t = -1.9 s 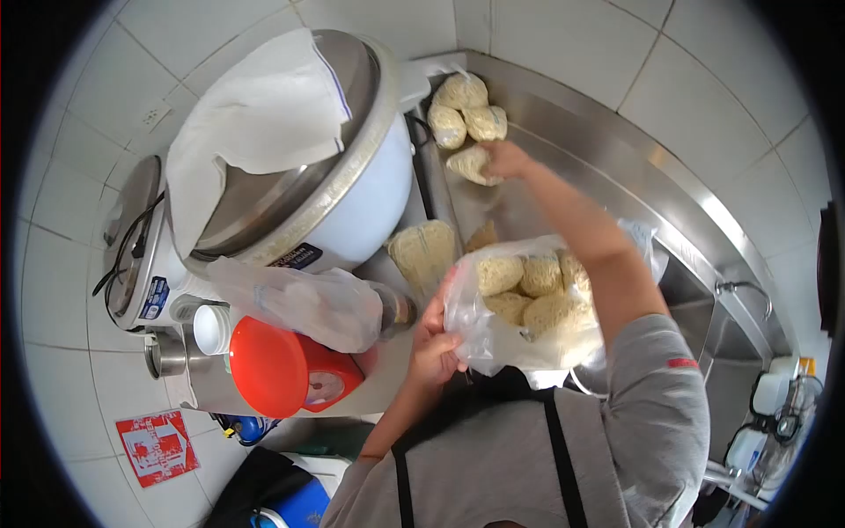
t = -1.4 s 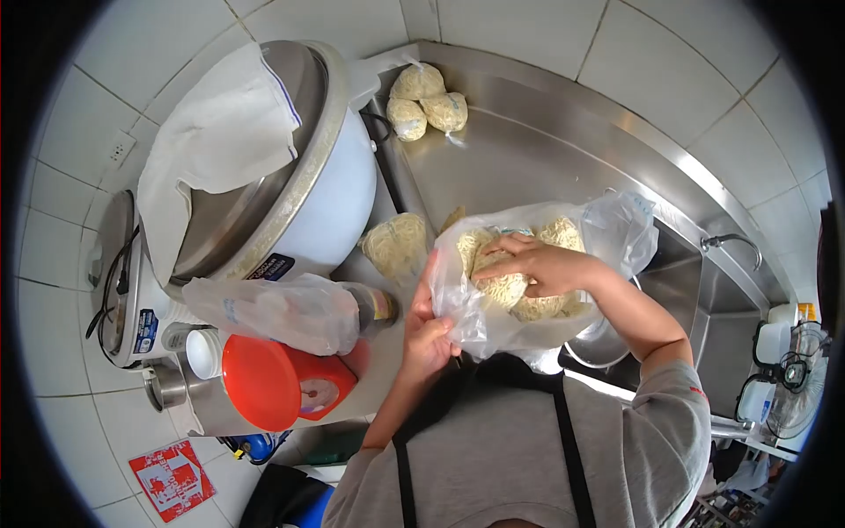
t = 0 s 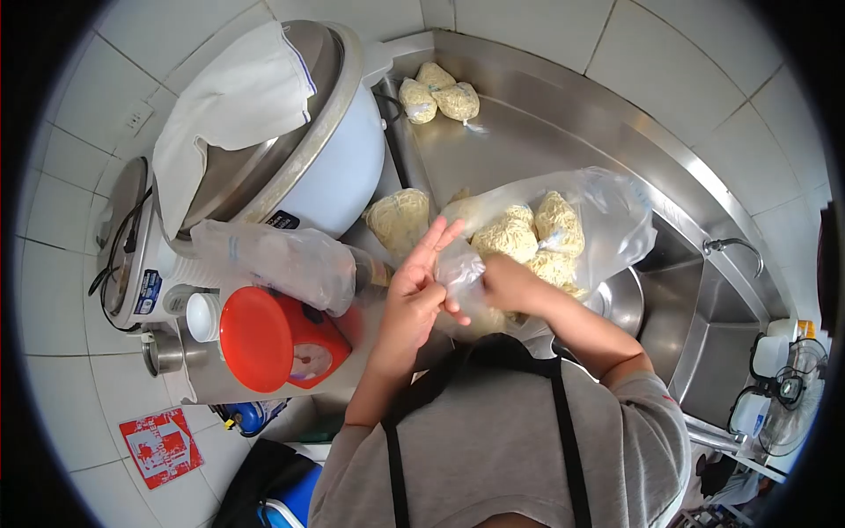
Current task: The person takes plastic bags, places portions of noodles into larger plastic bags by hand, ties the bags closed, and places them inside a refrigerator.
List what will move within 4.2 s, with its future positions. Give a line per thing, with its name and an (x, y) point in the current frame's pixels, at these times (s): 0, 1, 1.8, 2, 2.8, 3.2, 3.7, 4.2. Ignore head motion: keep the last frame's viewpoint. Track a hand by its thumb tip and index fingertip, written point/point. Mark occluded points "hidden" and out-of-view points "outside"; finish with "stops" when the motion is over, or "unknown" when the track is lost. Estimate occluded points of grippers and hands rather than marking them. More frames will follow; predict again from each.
large translucent plastic bag: (541, 251) (561, 253) (525, 230) (493, 230) (523, 219) (488, 214) (515, 218) (515, 208)
small tied bag of noodles: (457, 102) (457, 102) (457, 102) (447, 100) (500, 238) stops
small tied bag of noodles: (417, 102) (417, 102) (417, 102) (417, 102) (417, 102) (418, 105) (550, 159) (537, 193)
left hand: (445, 293)/(442, 221) (575, 83)/(591, 107) (512, 326)/(530, 319) (465, 315)/(487, 292) (465, 280)/(448, 213) (446, 287)/(430, 228) (458, 275)/(443, 213) (464, 299)/(467, 241)
right hand: (480, 291)/(479, 284) (659, 231)/(650, 221) (467, 79)/(461, 66) (447, 115)/(444, 87) (511, 206)/(486, 201) (407, 102)/(415, 83) (582, 169)/(525, 145) (443, 78)/(433, 58)

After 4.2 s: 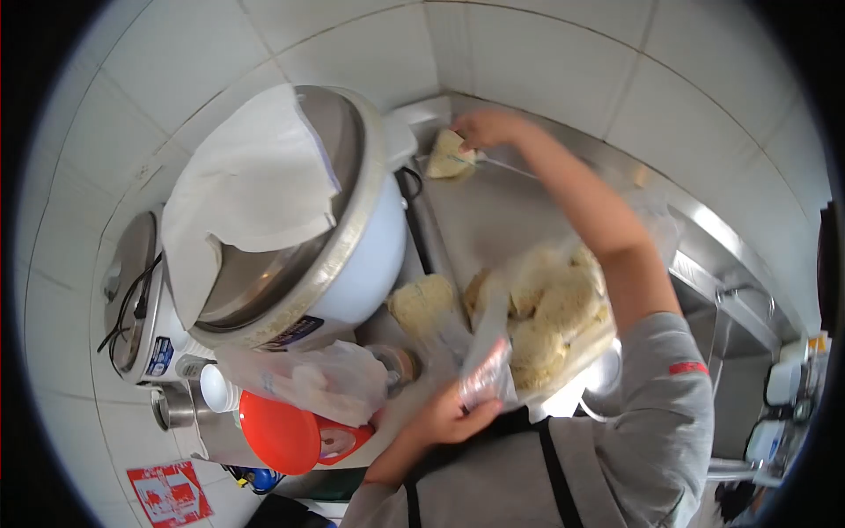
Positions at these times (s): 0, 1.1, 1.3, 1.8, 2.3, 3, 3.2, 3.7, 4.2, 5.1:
large translucent plastic bag: (548, 317) (606, 393) (578, 372) (633, 390) (650, 411) (595, 399) (579, 390) (568, 393) (575, 393) (581, 385)
left hand: (497, 407)/(500, 352) (549, 410)/(552, 358) (505, 391)/(528, 364) (657, 247)/(660, 256) (623, 335)/(617, 323) (642, 392)/(611, 391) (652, 314)/(624, 304) (587, 346)/(587, 317) (594, 325)/(604, 318) (602, 283)/(600, 300)
right hand: (465, 155)/(453, 131) (541, 335)/(541, 304) (634, 251)/(640, 240) (728, 241)/(721, 216) (740, 317)/(737, 282) (630, 297)/(619, 294) (582, 339)/(573, 322) (600, 337)/(596, 331) (621, 326)/(603, 303) (605, 334)/(609, 319)

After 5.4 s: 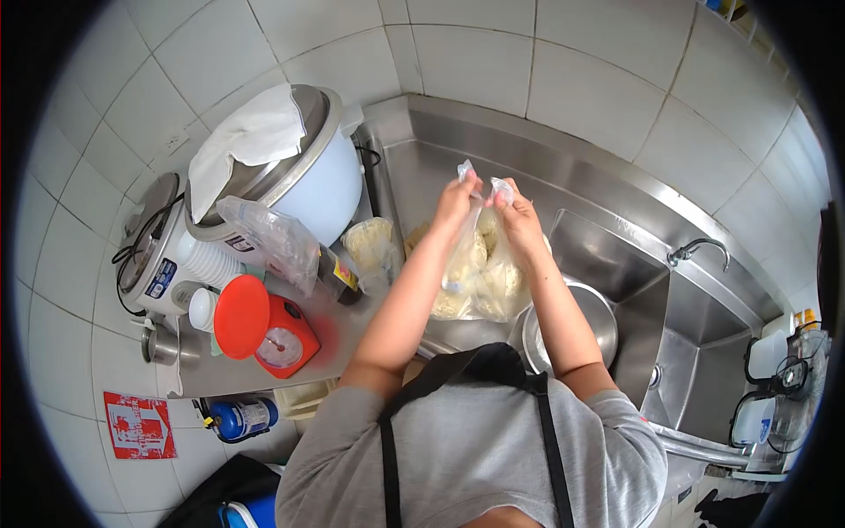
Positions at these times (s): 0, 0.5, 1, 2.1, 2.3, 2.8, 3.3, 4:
large translucent plastic bag: (478, 271) (487, 263) (477, 280) stops
left hand: (469, 169)/(478, 184) (451, 185)/(448, 189) (477, 220)/(476, 233) (461, 191)/(456, 232) (486, 171)/(479, 211) (494, 261)/(487, 258) (489, 261)/(487, 262) (486, 259)/(485, 261)
right hand: (495, 194)/(487, 206) (516, 268)/(518, 271) (470, 221)/(467, 217) (493, 234)/(491, 239) (483, 254)/(486, 261) (497, 243)/(494, 253) (496, 261)/(500, 258) (500, 268)/(496, 262)

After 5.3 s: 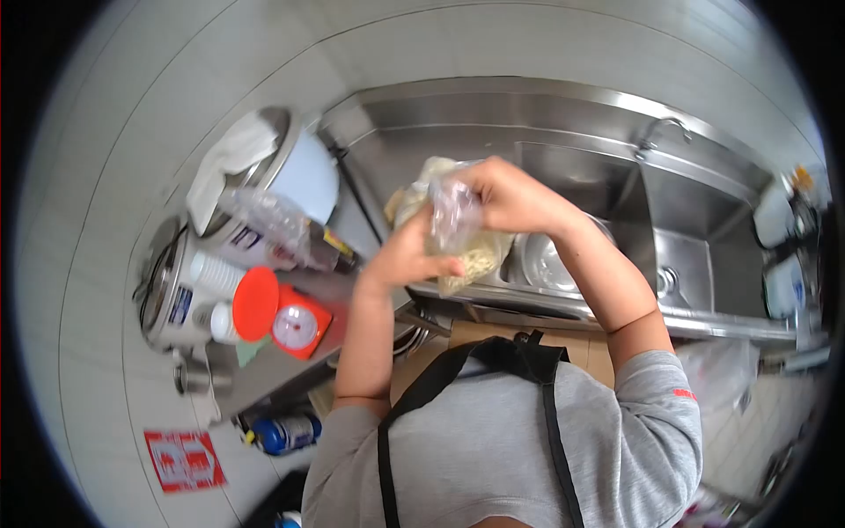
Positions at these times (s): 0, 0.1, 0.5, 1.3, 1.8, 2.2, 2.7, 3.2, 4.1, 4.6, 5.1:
small loose-topped bag of noodles: (469, 253) (475, 280) (593, 362) (745, 472) (770, 418) hidden hidden hidden hidden hidden hidden
left hand: (464, 263)/(455, 201) (510, 274)/(510, 239) (615, 366)/(632, 350) (765, 447)/(759, 455) (777, 426)/(778, 418) unknown
right hand: (462, 215)/(440, 202) (483, 241)/(464, 227) (615, 391)/(621, 384) (755, 466)/(768, 466) (779, 434)/(784, 426) unknown

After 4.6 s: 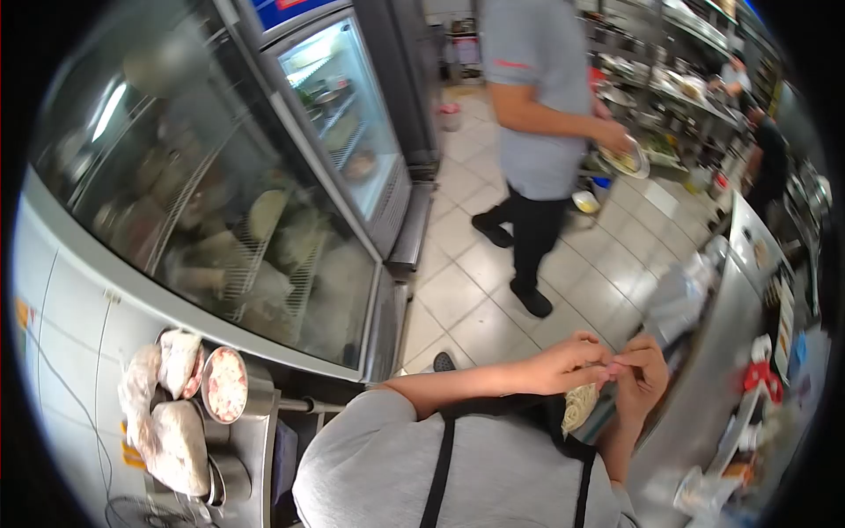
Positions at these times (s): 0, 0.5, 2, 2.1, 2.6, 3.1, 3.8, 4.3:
small loose-topped bag of noodles: (580, 404) (394, 211) (371, 112) (357, 117) (172, 45) hidden hidden hidden
glass refrigerator door: (211, 211) (211, 211) (291, 164) (286, 223) (252, 466) (232, 438) (396, 248) (399, 146)
left hand: (605, 373)/(601, 378) (389, 173)/(389, 182) (383, 36)/(368, 33) (430, 40)/(387, 53) outside unknown
right hand: (607, 365)/(619, 359) (404, 208)/(407, 184) (383, 104)/(362, 108) (370, 110)/(345, 108) (171, 56)/(176, 39) (123, 116)/(128, 106) (547, 246)/(545, 259) (557, 263)/(548, 277)

